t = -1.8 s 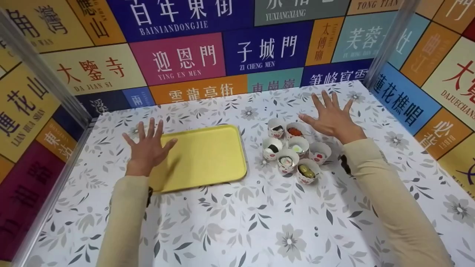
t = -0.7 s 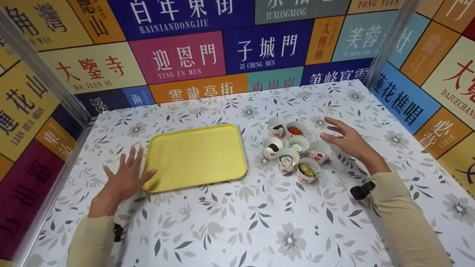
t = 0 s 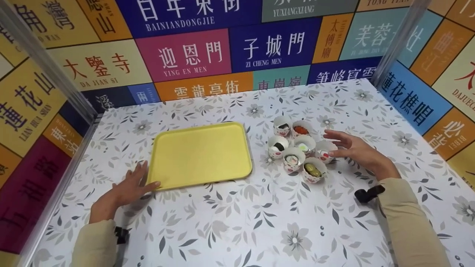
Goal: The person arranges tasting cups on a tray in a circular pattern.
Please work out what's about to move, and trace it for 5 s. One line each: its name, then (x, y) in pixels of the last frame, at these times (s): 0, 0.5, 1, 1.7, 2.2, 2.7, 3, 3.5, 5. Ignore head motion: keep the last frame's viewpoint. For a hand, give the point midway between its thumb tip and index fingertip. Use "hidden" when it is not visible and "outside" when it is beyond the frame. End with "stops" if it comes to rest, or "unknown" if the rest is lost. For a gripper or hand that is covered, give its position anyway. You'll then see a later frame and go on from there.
white floral paper cup, empty-looking: (326, 151) (326, 151) (327, 149) (328, 141) (320, 136) (302, 126) (287, 125) (261, 122) (207, 132)
right hand: (330, 140) (328, 145) (327, 142) (328, 136) (318, 131) (303, 119) (290, 119) (264, 117) (210, 125)

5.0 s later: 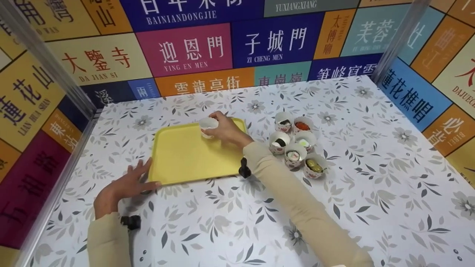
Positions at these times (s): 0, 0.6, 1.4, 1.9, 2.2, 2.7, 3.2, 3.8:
white floral paper cup, empty-looking: (209, 128) (202, 126) stops
right hand: (211, 120) (205, 120) (210, 116) (224, 111) (233, 106) (258, 108) (285, 121) (310, 140)

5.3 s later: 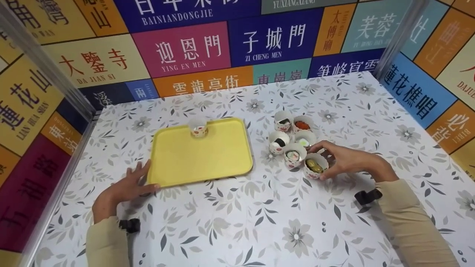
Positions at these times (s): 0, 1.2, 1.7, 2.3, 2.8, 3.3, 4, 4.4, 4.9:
paper cup with olive-green pickle: (315, 167) (319, 159) (317, 152) (308, 151) (292, 149) (270, 142) (246, 128) (230, 128) (220, 130)
right hand: (319, 162) (321, 155) (318, 148) (308, 146) (292, 143) (271, 138) (246, 123) (232, 124) (222, 126)

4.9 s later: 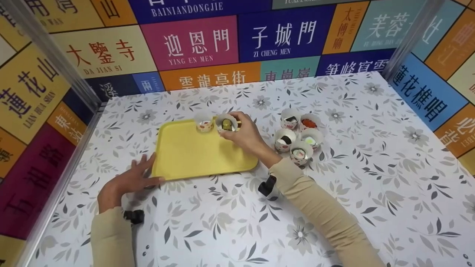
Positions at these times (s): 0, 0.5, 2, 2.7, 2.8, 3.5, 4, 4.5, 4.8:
right hand: (228, 121) (224, 122) (222, 124) (227, 116) (227, 114) (259, 112) (297, 112) (315, 118) (318, 125)

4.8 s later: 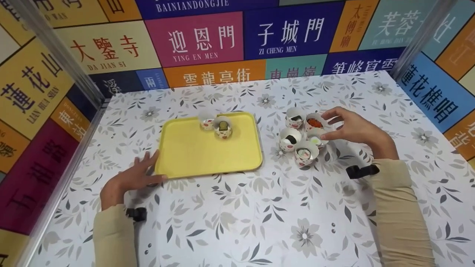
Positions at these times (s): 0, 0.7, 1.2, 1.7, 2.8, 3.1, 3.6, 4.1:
paper cup with pale green slice: (317, 139) (317, 139) (317, 139) (317, 138) (325, 126) (322, 120) (309, 116) (297, 116)
right hand: (325, 124) (325, 136) (325, 136) (322, 138) (329, 123) (325, 116) (314, 113) (301, 112)

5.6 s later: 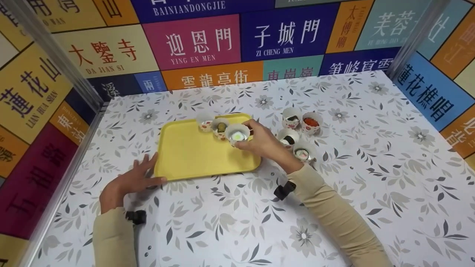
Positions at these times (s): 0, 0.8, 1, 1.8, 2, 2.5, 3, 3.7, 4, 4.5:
paper cup with pale green slice: (238, 136) (224, 142) stops
right hand: (243, 133) (229, 141) (228, 141) (230, 141) (230, 141) (231, 141) (231, 138) (245, 135) (256, 133) (281, 138)

